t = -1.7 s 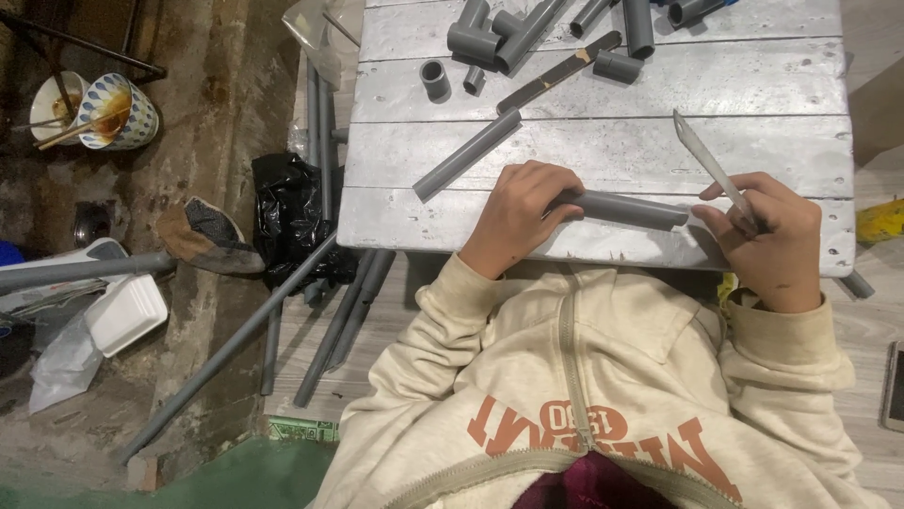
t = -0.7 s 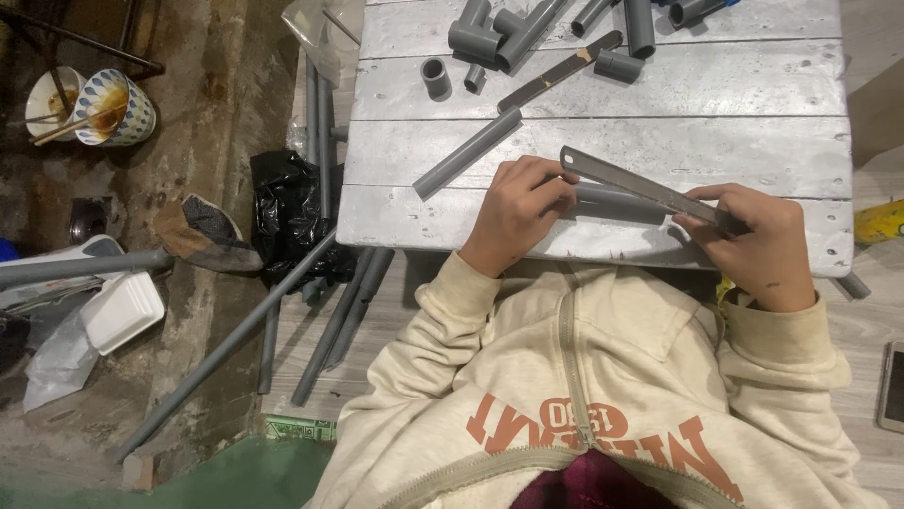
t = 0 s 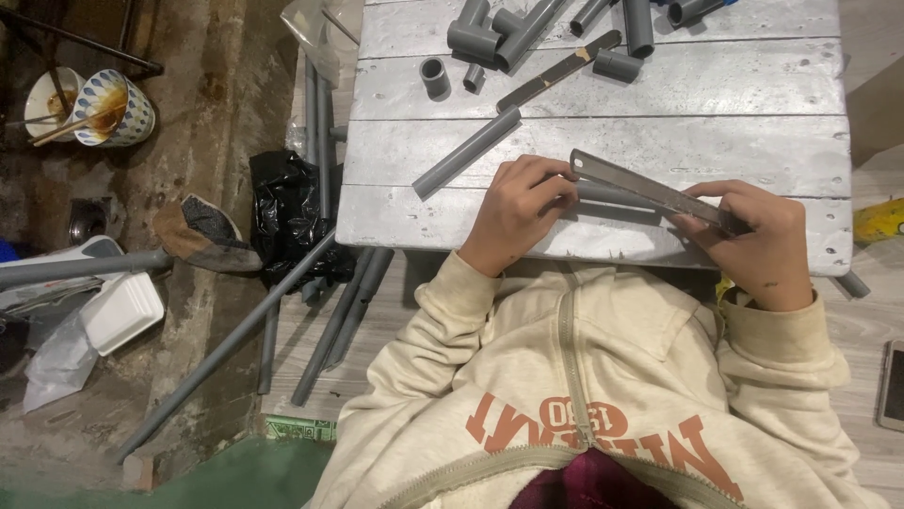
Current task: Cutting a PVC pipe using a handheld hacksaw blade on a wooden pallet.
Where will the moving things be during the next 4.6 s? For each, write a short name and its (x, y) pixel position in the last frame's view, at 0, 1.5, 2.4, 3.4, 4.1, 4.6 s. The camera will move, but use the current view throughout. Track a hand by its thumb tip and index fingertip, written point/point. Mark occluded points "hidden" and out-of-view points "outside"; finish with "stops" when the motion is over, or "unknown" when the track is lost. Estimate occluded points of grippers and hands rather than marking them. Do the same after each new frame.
steel hacksaw blade: (655, 192) (664, 198) (653, 199) (672, 201) (634, 197) (634, 197)
left hand: (569, 202)/(570, 199) (567, 202)/(578, 183) (568, 210)/(570, 178) (579, 214)/(572, 159) (576, 222)/(565, 150) (575, 222)/(559, 144)
right hand: (680, 220)/(717, 240) (676, 226)/(722, 244) (677, 227)/(715, 240) (690, 222)/(720, 240) (677, 224)/(708, 236) (669, 229)/(703, 226)

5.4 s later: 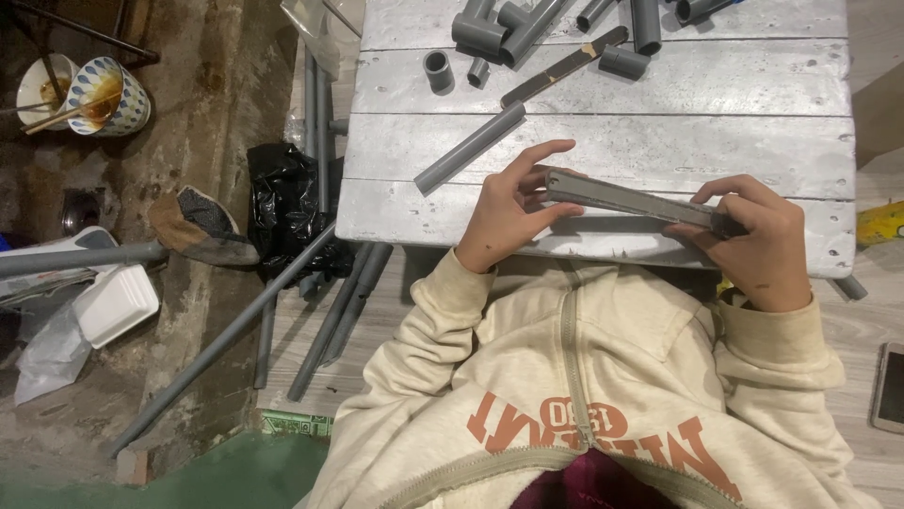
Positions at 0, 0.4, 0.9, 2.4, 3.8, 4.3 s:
grey PVC pipe with notched end: (621, 206) (621, 208) (623, 205) (624, 200) (680, 143) (678, 141)
steel hacksaw blade: (638, 201) (633, 204) (640, 200) (647, 177) (711, 94) (704, 101)
left hand: (579, 218)/(572, 144) (569, 211)/(574, 153) (584, 214)/(581, 162) (570, 200)/(579, 173) (413, 177)/(415, 158) (418, 195)/(426, 152)
right hand: (674, 228)/(715, 236) (689, 230)/(697, 225) (671, 226)/(709, 237) (677, 216)/(714, 232) (725, 183)/(757, 169) (726, 182)/(753, 173)

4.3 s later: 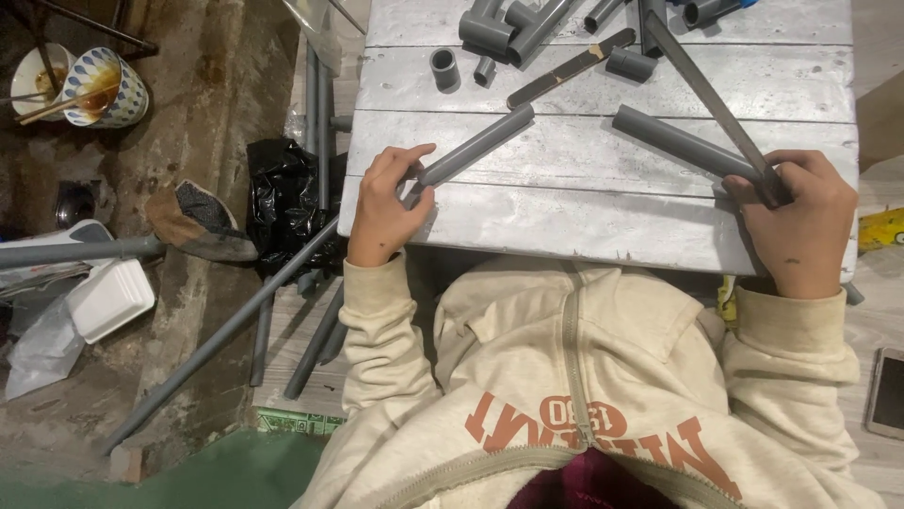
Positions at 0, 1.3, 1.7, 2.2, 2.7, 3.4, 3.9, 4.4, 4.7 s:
steel hacksaw blade: (713, 105) (700, 113) (699, 116) (697, 120) (693, 121) stops
grey PVC pipe piece: (475, 147) (481, 147) (483, 147) (485, 145) (483, 146) (483, 148) (488, 155) stops
left hand: (425, 193)/(435, 150) (434, 181)/(430, 147) (435, 181)/(431, 144) (439, 184)/(432, 147) (436, 176)/(429, 145) (445, 194)/(440, 151) stops

